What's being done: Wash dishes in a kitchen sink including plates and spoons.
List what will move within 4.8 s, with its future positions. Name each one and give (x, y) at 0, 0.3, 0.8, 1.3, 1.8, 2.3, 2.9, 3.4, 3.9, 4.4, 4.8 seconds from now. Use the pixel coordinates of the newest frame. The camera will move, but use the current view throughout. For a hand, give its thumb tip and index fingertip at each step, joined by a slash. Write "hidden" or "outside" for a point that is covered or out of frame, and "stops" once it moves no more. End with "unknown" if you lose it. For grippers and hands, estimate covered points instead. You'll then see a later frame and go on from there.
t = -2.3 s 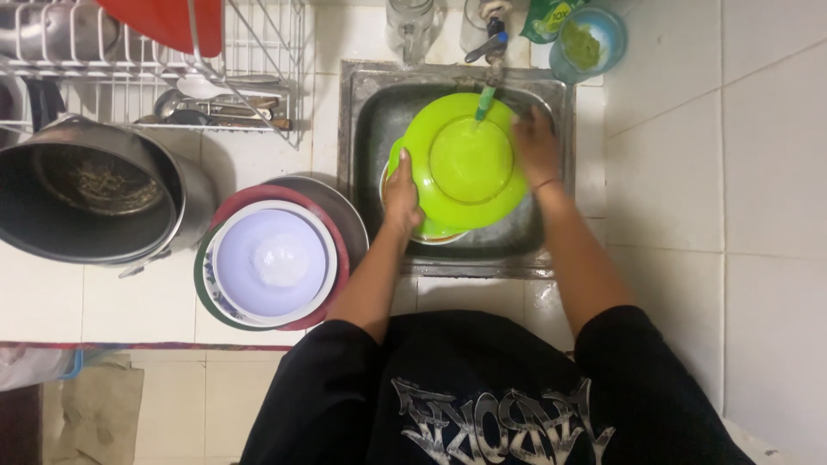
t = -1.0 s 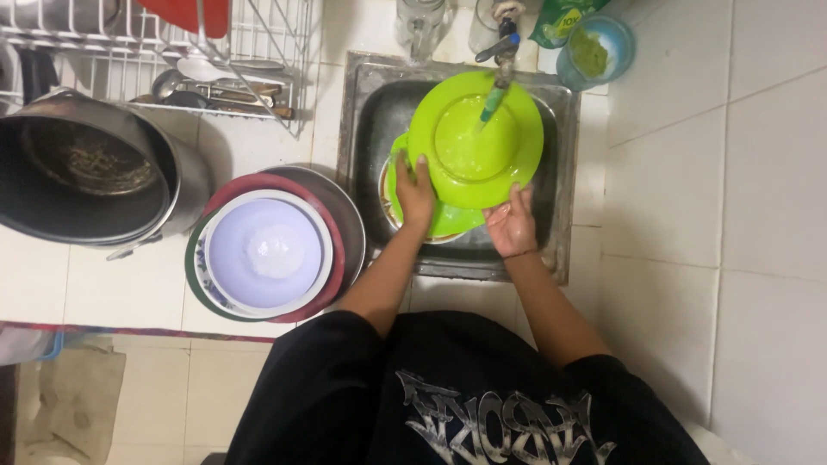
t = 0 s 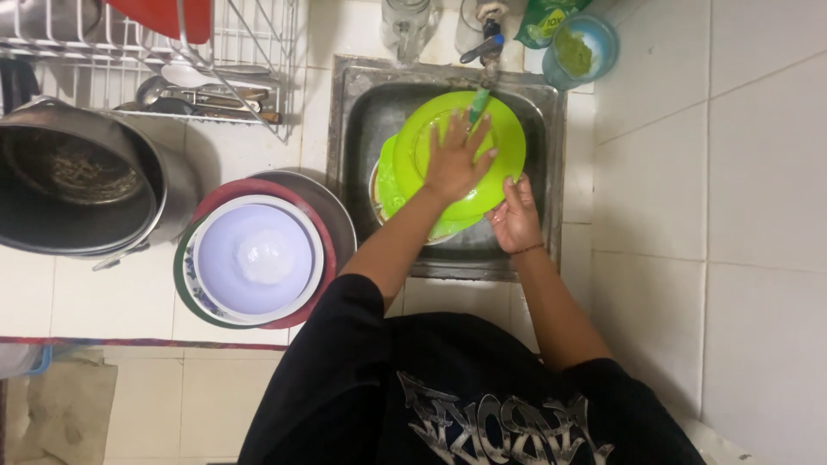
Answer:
round lime-green plastic plate: (460, 155) (461, 155) (464, 153) (457, 166) (457, 168) (464, 164) (478, 180) (464, 161) (451, 159) (455, 170) (457, 174)
left hand: (488, 150)/(473, 111) (488, 156)/(476, 121) (401, 157)/(410, 155) (420, 119)/(406, 116) (460, 149)/(443, 113) (411, 157)/(420, 147) (428, 163)/(436, 155) (405, 156)/(417, 151) (391, 157)/(405, 152) (380, 162)/(401, 160) (383, 168)/(399, 167)
right hand: (509, 180)/(507, 168) (510, 183)/(508, 174) (501, 197)/(499, 186) (510, 183)/(502, 170) (512, 184)/(506, 167) (515, 141)/(526, 130) (445, 144)/(457, 111) (440, 198)/(432, 166) (478, 181)/(482, 150) (496, 185)/(508, 154) (497, 184)/(515, 153)

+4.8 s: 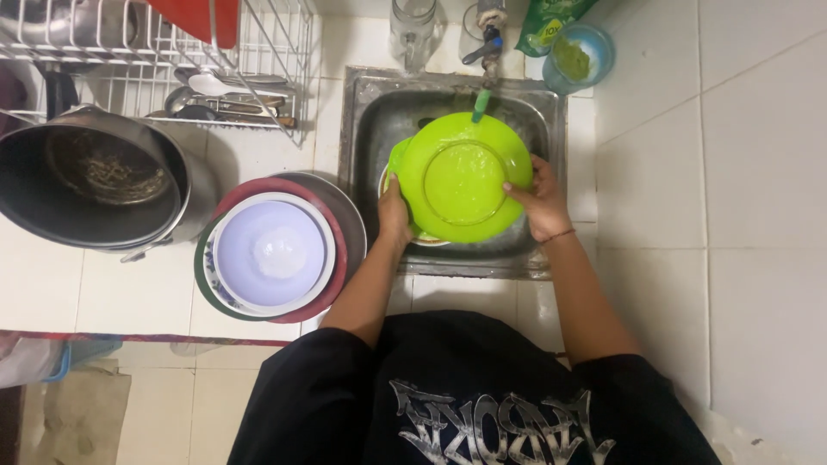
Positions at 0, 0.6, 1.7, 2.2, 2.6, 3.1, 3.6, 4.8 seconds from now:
left hand: (392, 174)/(408, 172) (397, 160)/(438, 172) (407, 174)/(423, 174) (406, 173)/(426, 173) (391, 171)/(411, 170) (401, 169)/(419, 168) stops
right hand: (505, 185)/(521, 154) (513, 217)/(513, 202) (451, 127)/(450, 124) (448, 180)/(456, 142) (445, 192)/(445, 155) (443, 178)/(447, 140) (432, 184)/(433, 146) (425, 196)/(418, 160)

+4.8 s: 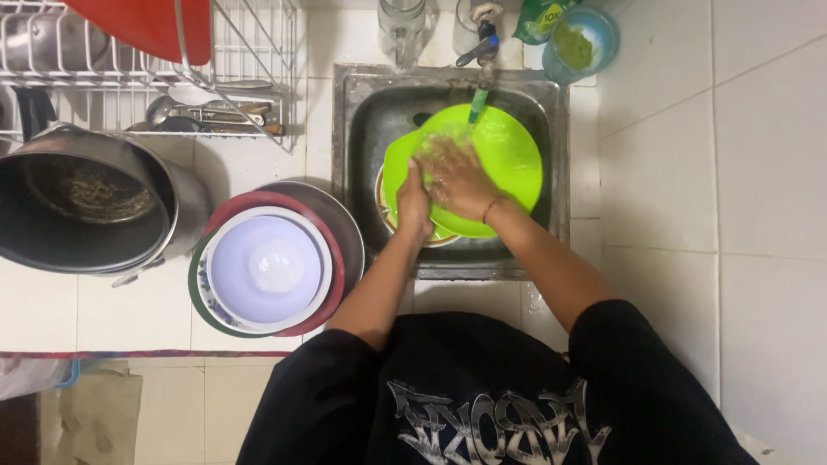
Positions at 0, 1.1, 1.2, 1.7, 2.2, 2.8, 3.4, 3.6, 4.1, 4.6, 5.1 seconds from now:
round lime-green plastic plate: (477, 171) (459, 166) (469, 168) (457, 169) (471, 166) (465, 166) (467, 159) (465, 159) (462, 171) stops
left hand: (408, 163)/(427, 165) (395, 159)/(414, 164) (401, 160)/(421, 164) (393, 159)/(411, 163) (426, 140)/(406, 125) (467, 161)/(450, 125) (414, 164)/(408, 157) (405, 171)/(420, 163) (398, 166)/(419, 172) stops
right hand: (430, 190)/(422, 154) (466, 172)/(472, 136) (450, 177)/(456, 137) (475, 180)/(472, 149) (525, 160)/(513, 160) (518, 170)/(505, 166) (518, 178)/(509, 171) (514, 180)/(506, 172) (478, 170)/(510, 135) (462, 119)/(454, 117) (450, 140)/(444, 124)

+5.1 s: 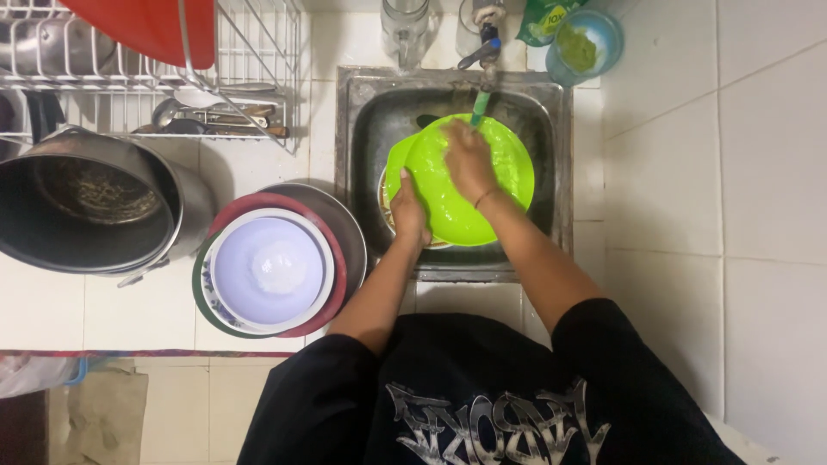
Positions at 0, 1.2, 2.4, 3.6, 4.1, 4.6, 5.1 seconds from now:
round lime-green plastic plate: (469, 178) (480, 182) (460, 176) (453, 166) (470, 164) stops
left hand: (401, 171)/(424, 173) (411, 164)/(433, 174) (395, 163)/(414, 164) (388, 157)/(407, 161) (402, 151)/(427, 170) (411, 139)/(416, 162) (510, 195)/(503, 153)
right hand: (451, 147)/(446, 131) (448, 166)/(460, 124) (460, 205)/(449, 175) (470, 207)/(456, 176) (437, 213)/(424, 189) (529, 168)/(526, 160) (528, 178)/(518, 178)

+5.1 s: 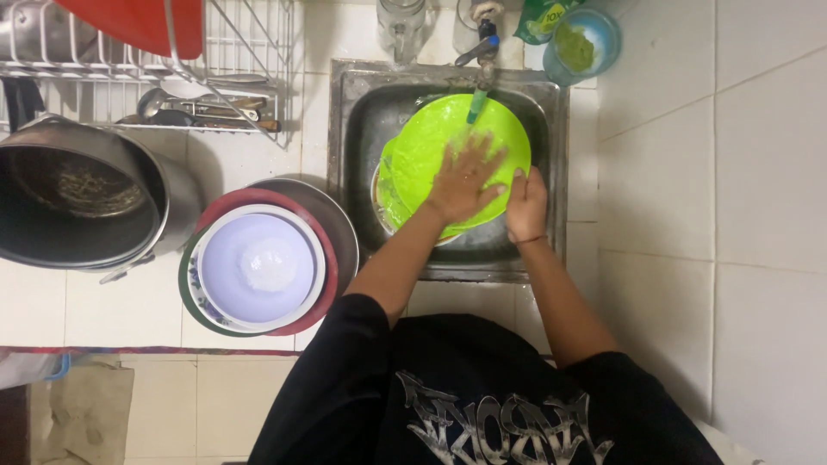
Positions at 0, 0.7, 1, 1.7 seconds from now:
round lime-green plastic plate: (461, 161) (451, 157) (442, 157) (476, 176)
left hand: (500, 187)/(493, 144) (396, 173)/(414, 170) (388, 167)/(405, 165) (410, 166)/(429, 171)
right hand: (518, 171)/(508, 170) (489, 194)/(491, 182) (476, 177)/(520, 142) (446, 173)/(453, 134)

